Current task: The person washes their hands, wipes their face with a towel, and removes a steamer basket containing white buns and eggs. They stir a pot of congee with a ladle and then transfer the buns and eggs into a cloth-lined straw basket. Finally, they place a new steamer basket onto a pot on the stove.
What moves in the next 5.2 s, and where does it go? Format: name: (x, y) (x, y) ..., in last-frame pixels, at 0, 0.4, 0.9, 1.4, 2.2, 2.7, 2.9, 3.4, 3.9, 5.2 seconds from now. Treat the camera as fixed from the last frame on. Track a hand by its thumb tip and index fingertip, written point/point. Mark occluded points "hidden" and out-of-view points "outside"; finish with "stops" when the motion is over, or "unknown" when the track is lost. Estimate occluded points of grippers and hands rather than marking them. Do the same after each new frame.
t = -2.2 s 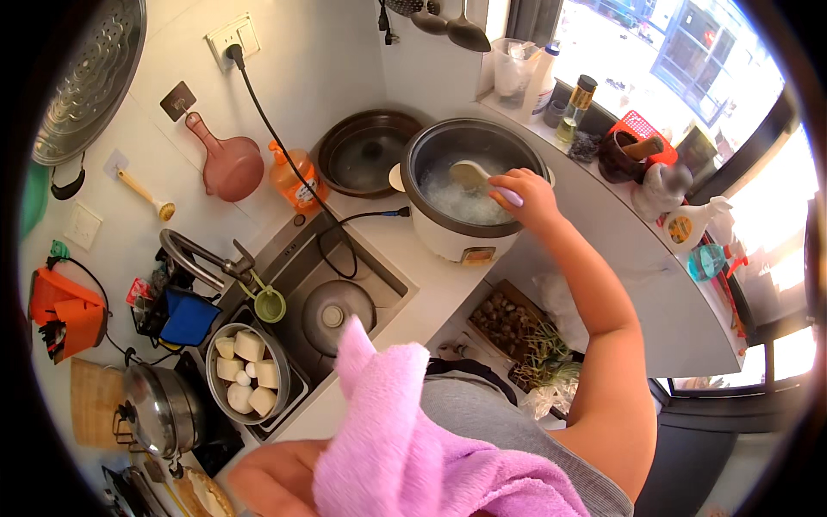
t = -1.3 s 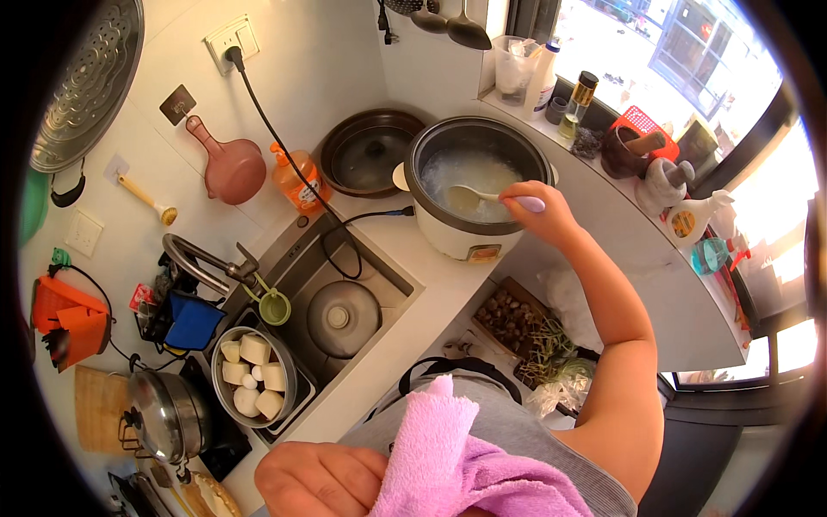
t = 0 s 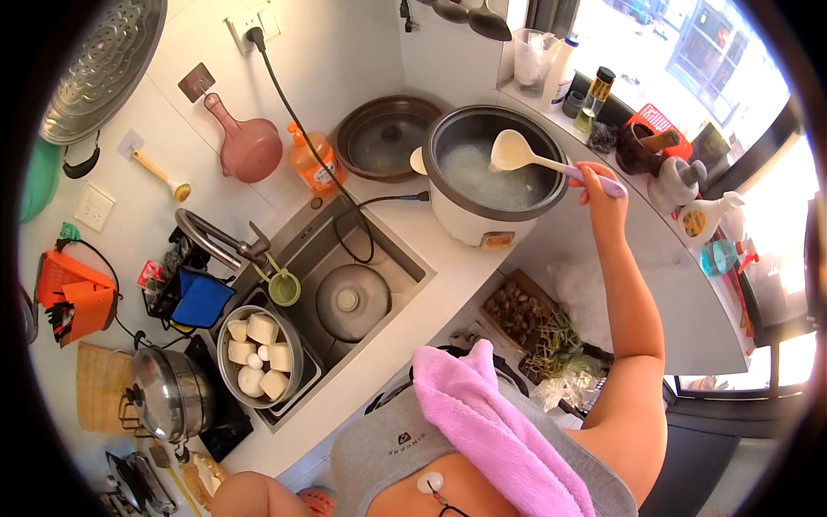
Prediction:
cream ladle with purple handle: (545, 163) (538, 154) (531, 148) (556, 149) (547, 160) (530, 182) (531, 169) (544, 149) (546, 150) (567, 122)
left hand: (276, 463)/(255, 457) (263, 449)/(258, 438) (348, 407)/(330, 398) (357, 411)/(334, 401) (362, 413)/(332, 402) stops
right hand: (584, 169)/(579, 166) (543, 180)/(544, 170) (537, 172)/(538, 166) (585, 173)/(583, 165) (577, 195)/(569, 175) (563, 185)/(555, 181) (566, 190)/(557, 176) (592, 191)/(584, 171) (597, 175)/(590, 165) (614, 166)/(612, 151)

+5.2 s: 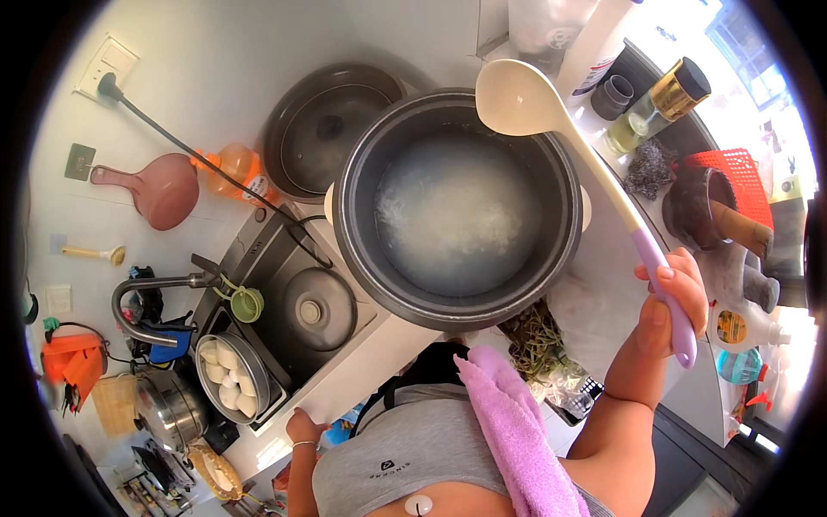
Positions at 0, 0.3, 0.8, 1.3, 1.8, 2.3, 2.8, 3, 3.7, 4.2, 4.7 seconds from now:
cream ladle with purple handle: (594, 171) (597, 176) (594, 188) (548, 222) (447, 245) (435, 255) (473, 255) (488, 261) (393, 370) (321, 337) (335, 315)
right hand: (654, 307)/(664, 269) (653, 307)/(662, 267) (645, 309)/(655, 271) (605, 299)/(613, 271) (484, 308)/(482, 286) (470, 318)/(464, 297) (527, 303)/(530, 280) (555, 318)/(558, 293) (496, 420)/(494, 387) (349, 331)/(345, 323) (357, 313)/(353, 305)

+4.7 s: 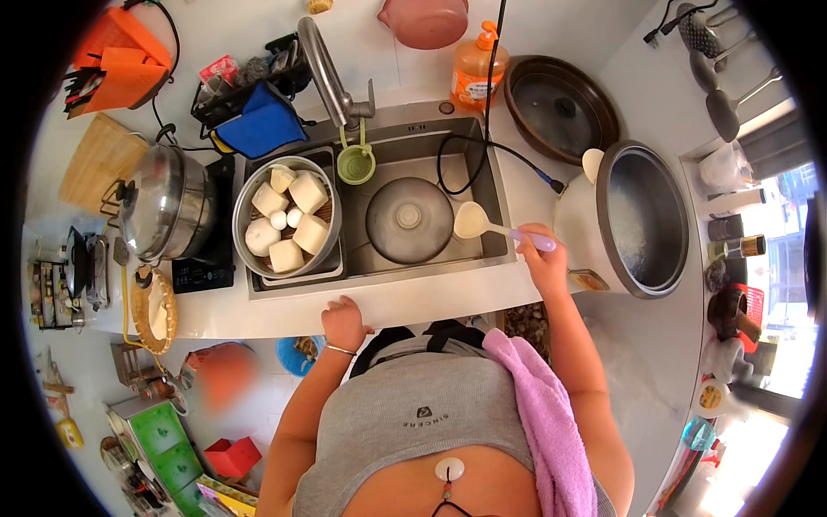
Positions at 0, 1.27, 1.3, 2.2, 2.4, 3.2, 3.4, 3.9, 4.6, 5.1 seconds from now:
cream ladle with purple handle: (498, 229) (501, 236) (507, 241) (547, 259) (588, 259) (645, 236) (658, 232) (663, 273) (663, 252) (670, 262)
left hand: (369, 333)/(341, 300) (360, 331)/(337, 305) (358, 331)/(336, 304) (346, 331)/(329, 309) (347, 331)/(330, 309) (354, 330)/(338, 308) stops
right hand: (524, 239)/(523, 232) (534, 276)/(534, 259) (540, 281)/(540, 264) (566, 304)/(566, 284) (611, 318)/(611, 297) (649, 282)/(653, 266) (656, 274)/(661, 256) (666, 308)/(670, 295) (671, 278)/(675, 268) (693, 298)/(693, 288)

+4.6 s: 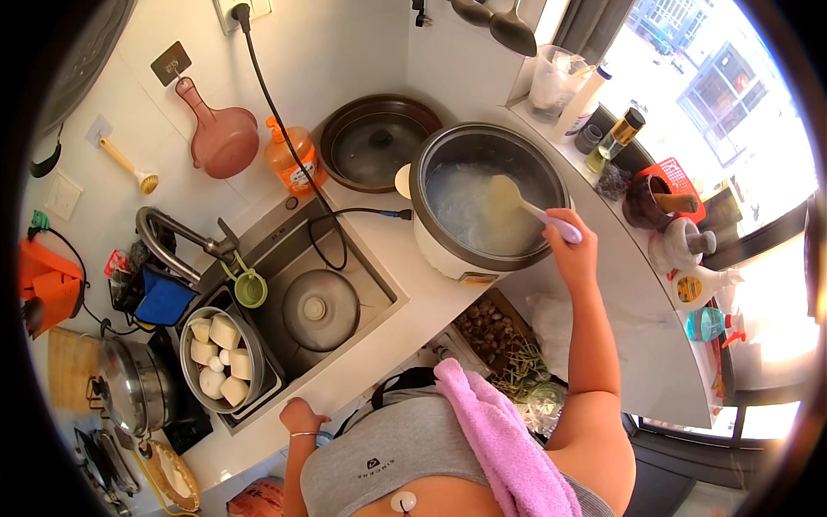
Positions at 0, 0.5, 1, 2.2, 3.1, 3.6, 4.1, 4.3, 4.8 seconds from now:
cream ladle with purple handle: (527, 208) (533, 215) (540, 190) (536, 198) (496, 172) (346, 194) (461, 4) outside outside
left hand: (327, 422)/(302, 411) (328, 421)/(304, 410) (328, 420)/(305, 410) (330, 419)/(306, 409) (336, 416)/(298, 399) (336, 416)/(305, 405) (336, 414)/(292, 396) (331, 412)/(296, 400) (320, 407)/(306, 402)
right hand: (552, 225)/(550, 213) (580, 229)/(577, 219) (555, 249)/(554, 231) (551, 276)/(548, 260) (535, 223)/(536, 204) (406, 206)/(401, 186) outside outside outside

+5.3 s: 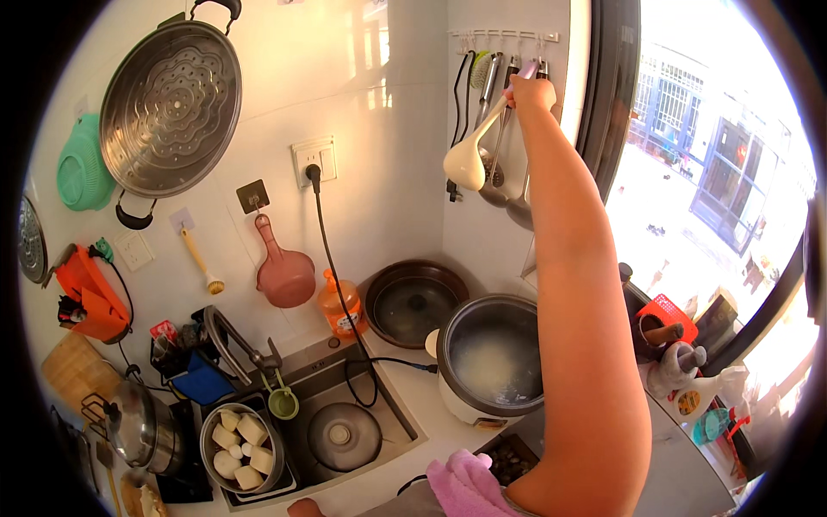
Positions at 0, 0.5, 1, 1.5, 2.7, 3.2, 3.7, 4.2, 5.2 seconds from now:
cream ladle with purple handle: (488, 123) (505, 142) (509, 159) (509, 159) (509, 159) (509, 159) (509, 159) (509, 159) hidden
metal rice cooker lid: (342, 436) (342, 436) (342, 436) (342, 436) (347, 437) (334, 441) (487, 352) (506, 346) (498, 352)
left hand: outside/(315, 510) outside/(310, 502) outside/(300, 506) outside/(304, 507) outside/(310, 503) outside/(305, 501) outside/(302, 501) outside/(300, 503) outside/(294, 507)
right hand: (512, 75)/(511, 89) (525, 115)/(526, 116) (412, 269)/(421, 265) (423, 302)/(424, 297) (349, 437)/(339, 431) (338, 437)/(327, 422) (500, 349)/(496, 320) (514, 340)/(513, 318) (401, 414)/(395, 394)

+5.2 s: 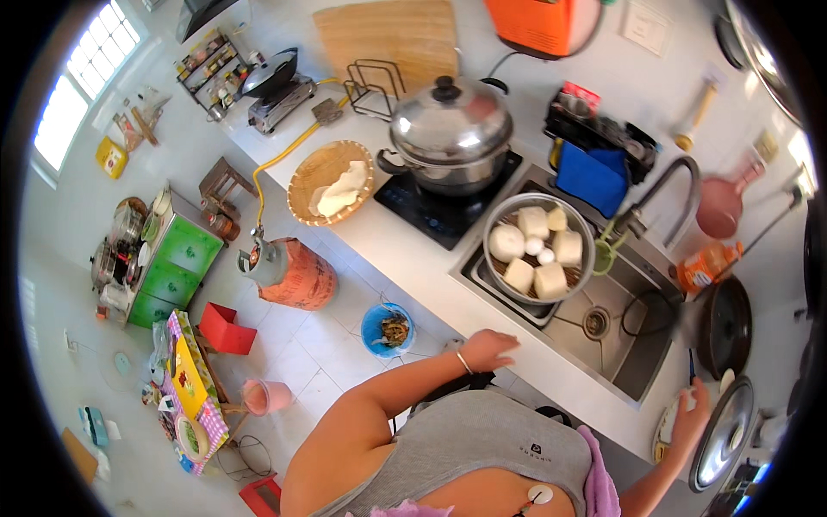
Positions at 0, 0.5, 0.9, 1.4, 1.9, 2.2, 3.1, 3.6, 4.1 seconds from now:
round straw basket: (331, 184) (341, 184) (341, 235) (568, 313) (582, 378) (597, 387) (645, 408) (576, 382) (581, 384)
white cloth: (340, 191) (352, 193) (349, 254) (550, 338) (607, 375) (658, 353) (617, 388) (575, 380) (574, 386)
left hand: (506, 361)/(512, 333) (323, 209)/(321, 217) (314, 271)/(317, 263) (500, 322)/(500, 295) (612, 342)/(612, 345) (683, 306)/(683, 323) (558, 380)/(570, 376) (563, 390)/(588, 385) (585, 325)/(591, 322)
right hand: (685, 397)/(697, 381) (571, 370)/(584, 350) (541, 352)/(553, 335) (569, 388)/(571, 379) (578, 430)/(580, 423) (605, 437)/(638, 433) (572, 493)/(587, 472) (565, 446)/(560, 448) (570, 441)/(568, 439)

